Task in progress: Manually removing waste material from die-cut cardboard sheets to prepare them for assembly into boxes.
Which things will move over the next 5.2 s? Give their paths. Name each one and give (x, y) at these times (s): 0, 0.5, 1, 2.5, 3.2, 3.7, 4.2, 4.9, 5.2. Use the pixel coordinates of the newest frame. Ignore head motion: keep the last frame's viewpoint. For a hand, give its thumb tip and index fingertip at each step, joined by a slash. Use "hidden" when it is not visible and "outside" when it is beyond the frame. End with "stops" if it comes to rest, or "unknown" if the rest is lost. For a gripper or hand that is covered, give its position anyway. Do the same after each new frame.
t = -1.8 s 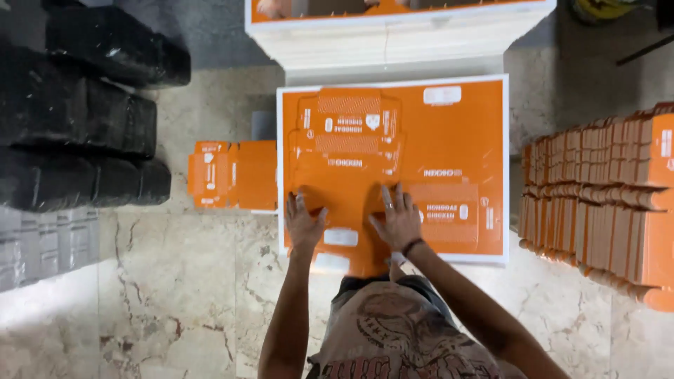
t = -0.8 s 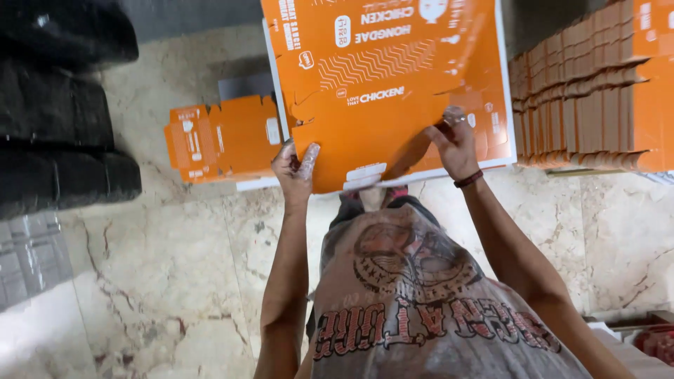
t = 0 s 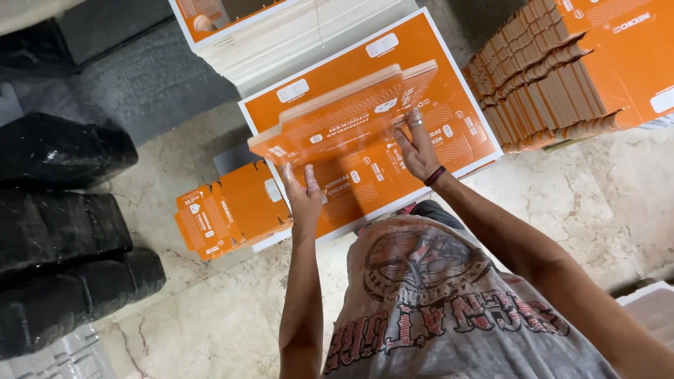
bunch of orange cut-out box blanks: (345, 118) (473, 75) outside (635, 32) stops
batch of white-bordered orange die-cut sheets: (369, 147) (369, 147) (369, 147) (371, 123) (346, 122) (352, 116) (395, 101) (374, 132) (390, 148)
left hand: (319, 175)/(288, 159) (419, 131)/(403, 117) (601, 62)/(584, 53) (307, 232)/(287, 227) (324, 223)/(309, 219) (302, 236)/(278, 228) (361, 206)/(374, 197) (334, 231)/(328, 229) (347, 246)/(345, 249)
right hand: (398, 130)/(409, 102) (531, 63)/(537, 53) outside (485, 151)/(489, 153) (479, 148)/(490, 147) (483, 134)/(493, 135) (485, 95)/(502, 107) (487, 156)/(489, 165) (494, 162)/(498, 170)

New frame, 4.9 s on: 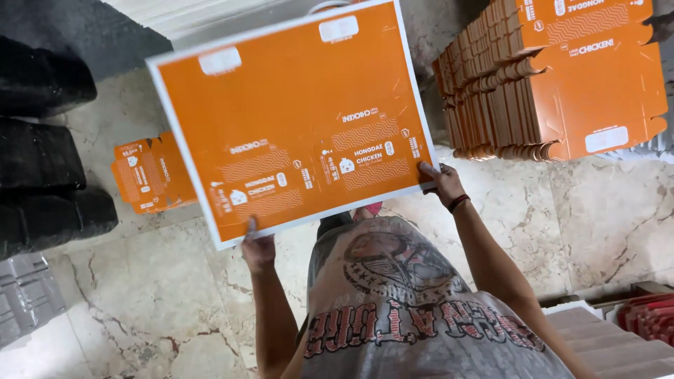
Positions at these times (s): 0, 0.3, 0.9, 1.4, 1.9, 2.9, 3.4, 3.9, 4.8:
batch of white-bordered orange die-cut sheets: (295, 121) (314, 139) (314, 143) (308, 146) (293, 124) (307, 122) (318, 130) (314, 122) (320, 116)
left hand: (246, 214)/(244, 210) (263, 228)/(264, 230) (246, 238)/(235, 234) (206, 183)/(175, 171) (191, 84)/(187, 89) (221, 196)/(212, 194) (244, 214)/(212, 209) (379, 194)/(403, 153) (391, 144)/(395, 105)
right hand: (420, 163)/(423, 171) (426, 169)/(431, 177) (427, 172)/(440, 176) (420, 174)/(429, 179) (411, 181)/(411, 185) (405, 175)/(415, 173) (398, 192)/(400, 196) (392, 194)/(386, 213) (412, 169)/(423, 181)

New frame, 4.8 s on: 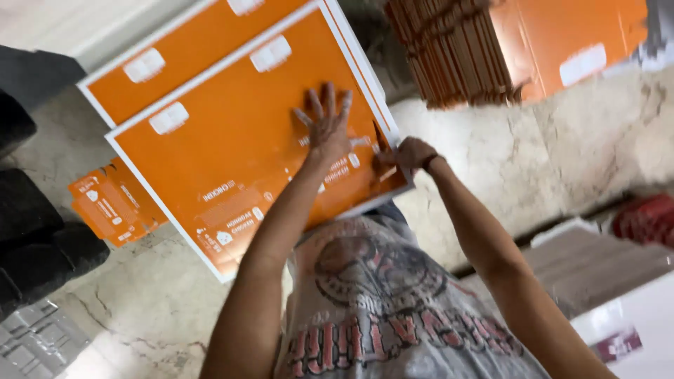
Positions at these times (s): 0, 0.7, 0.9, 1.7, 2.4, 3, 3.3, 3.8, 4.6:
batch of white-bordered orange die-cut sheets: (263, 142) (257, 140) (256, 142) (268, 139) (254, 159) (271, 162) (268, 156) (270, 161) (254, 164)
left hand: (354, 137)/(348, 93) (357, 111)/(326, 66) (353, 112)/(326, 65) (357, 113)/(337, 76) (306, 199)/(298, 162) (332, 198)/(316, 147) (292, 219)/(287, 173) (269, 235)/(271, 196) (281, 209)/(268, 168)
right hand: (382, 158)/(397, 166) (371, 99)/(369, 128) (374, 95)/(377, 121) (370, 100)/(373, 129) (326, 211)/(324, 208) (310, 214)/(309, 220) (301, 234)/(311, 236) (276, 246)/(284, 248) (268, 232)/(271, 251)

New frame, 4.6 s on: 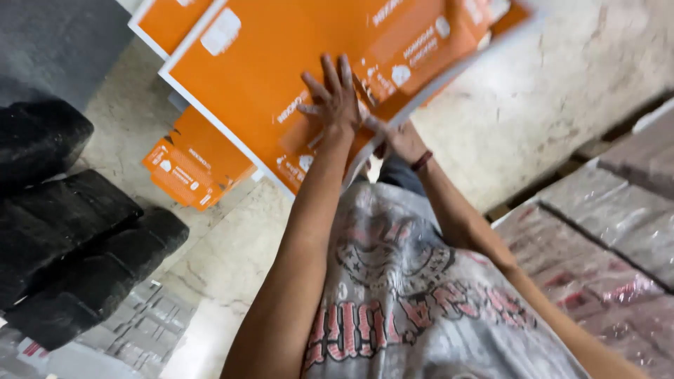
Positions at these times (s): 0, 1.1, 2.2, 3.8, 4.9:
batch of white-bordered orange die-cut sheets: (332, 47) (342, 66) (335, 23) (314, 58) (344, 36)
left hand: (364, 109)/(343, 58) (334, 160)/(301, 108) (289, 159)/(302, 164) (280, 137)/(262, 131) (324, 190)/(328, 186)
right hand: (368, 119)/(373, 144) (314, 188)/(314, 196) (303, 150)/(319, 151) (272, 139)/(297, 129) (382, 93)/(403, 87)

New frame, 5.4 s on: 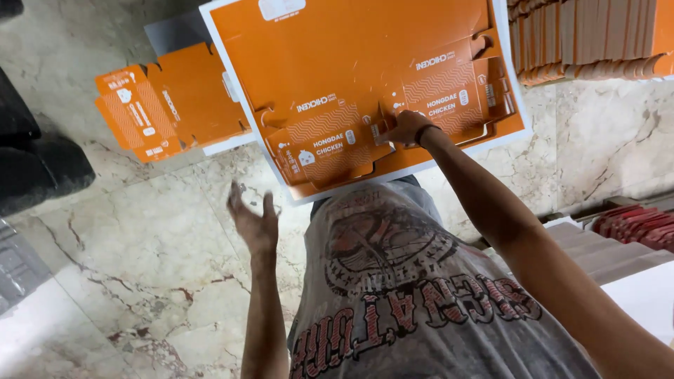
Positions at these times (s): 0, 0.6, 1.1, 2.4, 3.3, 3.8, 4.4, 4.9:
batch of white-bordered orange die-cut sheets: (363, 72) (375, 73) (372, 66) (373, 72) (377, 56) (378, 51) (370, 88) (379, 100)
left hand: (281, 191)/(243, 183) (351, 114)/(360, 65) (362, 90)/(327, 41) (393, 102)/(384, 115) (388, 73)/(409, 94) (389, 91)/(375, 97) outside (403, 12)/outside
right hand: (376, 147)/(398, 141) (381, 134)/(398, 135) (386, 90)/(381, 116) (404, 108)/(402, 119) (400, 90)/(412, 88) (424, 105)/(430, 118) (397, 163)/(389, 162) (407, 165)/(396, 168)

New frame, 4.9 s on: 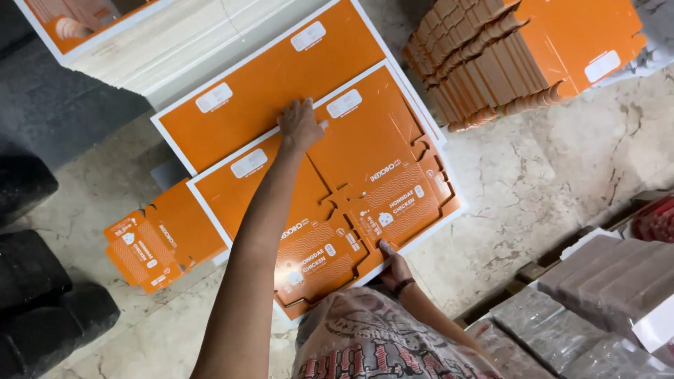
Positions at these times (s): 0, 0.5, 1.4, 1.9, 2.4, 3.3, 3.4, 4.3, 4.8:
batch of white-bordered orange die-cut sheets: (332, 189) (329, 191) (451, 107) (301, 156) (312, 163) (310, 157) (311, 157) stops
left hand: (324, 121)/(309, 99) (332, 130)/(312, 110) (264, 213)/(268, 178) (338, 239)/(353, 235) (272, 283)/(254, 285) (428, 158)/(404, 124) (425, 160)/(404, 123) (429, 154)/(400, 117) (422, 169)/(412, 122)
right hand: (379, 237)/(374, 240) (378, 237)/(371, 239) (593, 183)/(582, 167) (272, 104)/(248, 51) (435, 166)/(442, 171) (439, 152)/(445, 156) (440, 151)/(445, 156) (443, 164)/(447, 163) (443, 160)/(449, 163)

